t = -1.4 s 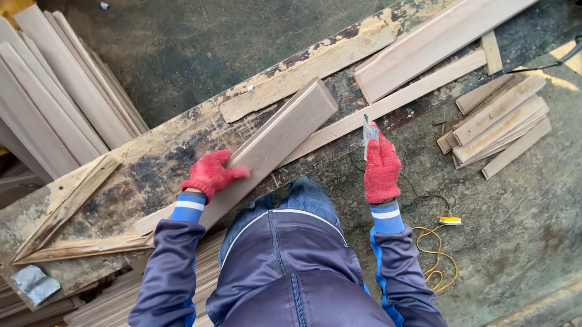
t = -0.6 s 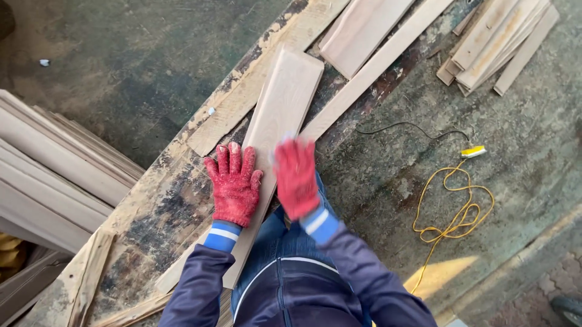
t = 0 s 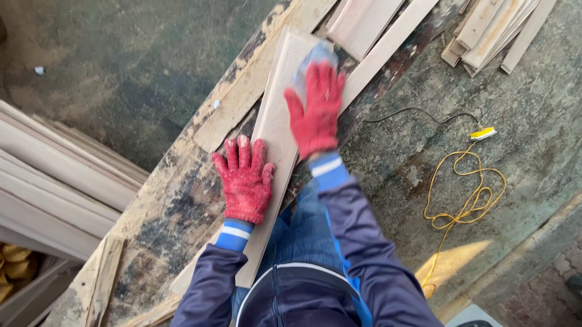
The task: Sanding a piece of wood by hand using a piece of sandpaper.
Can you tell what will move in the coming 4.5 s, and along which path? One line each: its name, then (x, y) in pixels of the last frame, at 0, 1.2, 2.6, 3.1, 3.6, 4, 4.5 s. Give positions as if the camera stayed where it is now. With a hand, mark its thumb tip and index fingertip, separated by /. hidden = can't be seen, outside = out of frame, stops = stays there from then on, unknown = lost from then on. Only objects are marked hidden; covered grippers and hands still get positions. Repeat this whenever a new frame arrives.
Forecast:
long pale wooden plank: (277, 145) (290, 129) (275, 157) (274, 161) (265, 180) (280, 153) (286, 166)
folded grey sandpaper: (316, 65) (271, 230) (233, 186) (229, 244) (248, 48) (250, 65) (249, 279)
left hand: (273, 166)/(259, 143) (277, 136)/(270, 114) (327, 164)/(306, 146) (316, 153)/(298, 135) (324, 169)/(287, 147) (278, 242)/(271, 260) (291, 232)/(284, 229)
right hand: (285, 86)/(308, 62) (278, 242)/(267, 231) (244, 194)/(244, 187) (237, 242)/(242, 243) (262, 47)/(258, 55) (268, 74)/(259, 78) (259, 278)/(253, 286)

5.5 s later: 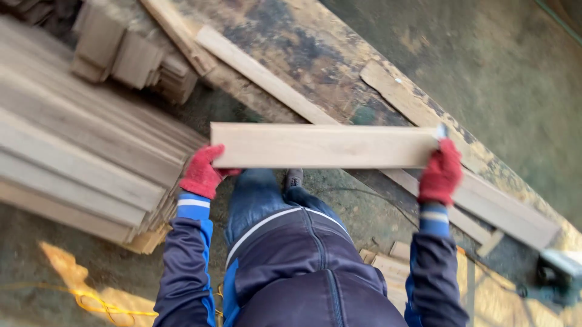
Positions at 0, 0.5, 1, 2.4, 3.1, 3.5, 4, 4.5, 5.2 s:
long pale wooden plank: (326, 146) (353, 182) (194, 167) (142, 164) (148, 175) (136, 156) hidden hidden hidden
shorter pinkish wooden plank: (500, 209) (500, 209) (500, 209) (500, 209) (500, 209) (500, 209) (500, 209) (557, 164) outside
folded grey sandpaper: (442, 134) (434, 81) (336, 124) (348, 130) (330, 140) (365, 151) (361, 193) (381, 231) (378, 230)
left hand: (221, 146)/(222, 144) (286, 242)/(291, 229) (231, 298)/(221, 276) (206, 195)/(213, 196) (199, 197)/(205, 197) (240, 188)/(243, 188) (235, 140)/(227, 132) (464, 133)/(480, 96) (511, 127)/(506, 117)
right hand: (435, 151)/(442, 140) (440, 90)/(440, 81) (349, 129)/(341, 124) (352, 135)/(355, 133) (331, 143)/(337, 139) (365, 157)/(369, 154) (361, 197)/(359, 196) (385, 233)/(380, 233) (376, 238)/(379, 232)

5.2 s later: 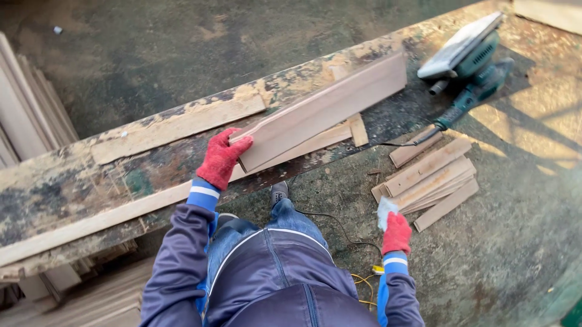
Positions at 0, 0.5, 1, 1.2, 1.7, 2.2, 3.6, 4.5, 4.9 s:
shorter pinkish wooden plank: (320, 111) (148, 154) (67, 134) (67, 111) (93, 102) (85, 97) (78, 104) (91, 102) (94, 102)
folded grey sandpaper: (387, 213) (335, 137) (162, 98) (144, 89) (151, 58) (179, 52) (147, 92) (130, 138) (134, 131)
left hand: (256, 138)/(249, 132) (110, 213)/(108, 208) (71, 168)/(49, 162) (83, 154)/(64, 143) (85, 150)/(61, 138) stops
right hand: (391, 223)/(390, 213) (334, 135)/(346, 133) (166, 113)/(163, 102) (145, 116)/(136, 96) (142, 82)/(147, 65) (171, 79)/(174, 63) (150, 113)/(139, 98) (137, 150)/(125, 135) (138, 135)/(127, 129)

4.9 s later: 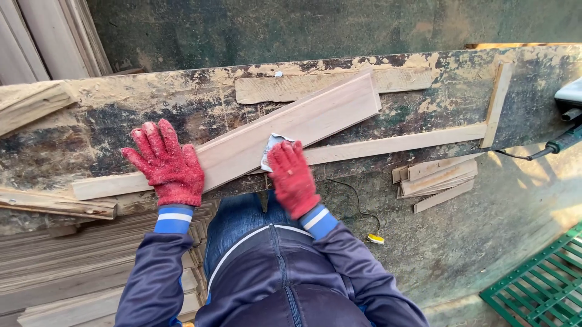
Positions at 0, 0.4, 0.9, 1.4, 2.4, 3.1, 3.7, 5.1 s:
shorter pinkish wooden plank: (282, 129) (285, 132) (279, 134) (250, 153) (221, 175) (228, 164) (238, 167) (235, 165)
folded grey sandpaper: (276, 152) (295, 134) (300, 116) (345, 111) (250, 151) (234, 149) (229, 173) (241, 184)
left hand: (192, 147)/(163, 122) (193, 145)/(165, 120) (197, 145)/(166, 120) (170, 154)/(111, 151) (141, 174)/(100, 174) (143, 166)/(98, 171) (141, 158)/(95, 160) (146, 162)/(100, 163)
right hand: (279, 158)/(269, 147) (291, 155)/(289, 133) (288, 130)/(293, 112) (339, 138)/(337, 118) (256, 170)/(240, 157) (248, 174)/(229, 156) (246, 194)/(223, 181) (251, 202)/(229, 192)

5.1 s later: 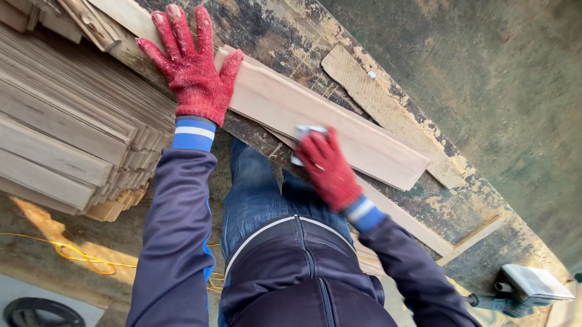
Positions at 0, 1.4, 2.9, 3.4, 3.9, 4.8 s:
shorter pinkish wooden plank: (318, 123) (317, 111) (333, 125) (322, 125) (316, 124) (321, 127)
folded grey sandpaper: (309, 143) (394, 167) (390, 141) (375, 119) (411, 148) (427, 171)
left hand: (241, 49)/(199, 7) (243, 46)/(234, 2) (263, 159)/(284, 116) (270, 129)/(273, 112) (273, 131)/(277, 106) (305, 173)/(323, 143)
right hand: (301, 164)/(294, 142) (387, 179)/(380, 165) (368, 148)/(377, 136) (355, 129)/(363, 118) (389, 144)/(400, 139) (383, 164)/(421, 149)

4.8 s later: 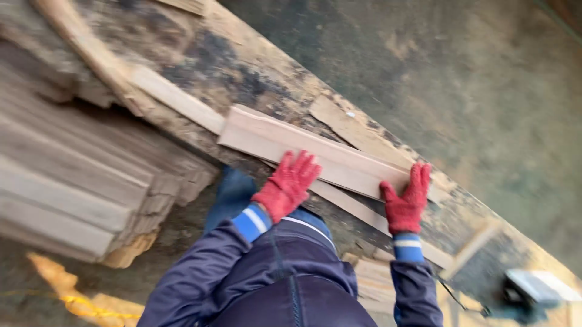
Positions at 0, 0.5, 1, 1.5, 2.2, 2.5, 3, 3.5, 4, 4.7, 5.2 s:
shorter pinkish wooden plank: (318, 154) (305, 155) (320, 157) (326, 151) (330, 146) (327, 148) (331, 147) (317, 148) (312, 147) (326, 145) (328, 142)
folded grey sandpaper: (429, 186) (441, 197) (363, 167) (285, 151) (219, 133) (260, 146) (252, 146) (248, 132) (254, 127) (228, 111) (230, 106)
left hand: (310, 198)/(321, 168) (308, 196)/(312, 166) (326, 225)/(344, 183) (342, 215)/(349, 185) (343, 216)/(350, 190) (335, 217)/(345, 189) (347, 210)/(342, 203) (331, 211)/(335, 189) (329, 203)/(335, 178) (344, 208)/(342, 193) (343, 205)/(340, 193)
right hand: (381, 182)/(414, 163) (453, 197)/(449, 204) (356, 181)/(357, 176) (290, 162)/(287, 159) (222, 155)/(220, 147) (258, 164)/(256, 158) (249, 163)/(245, 155) (240, 151)/(243, 142) (246, 147)/(249, 140) (230, 136)/(225, 124) (226, 134)/(229, 122)

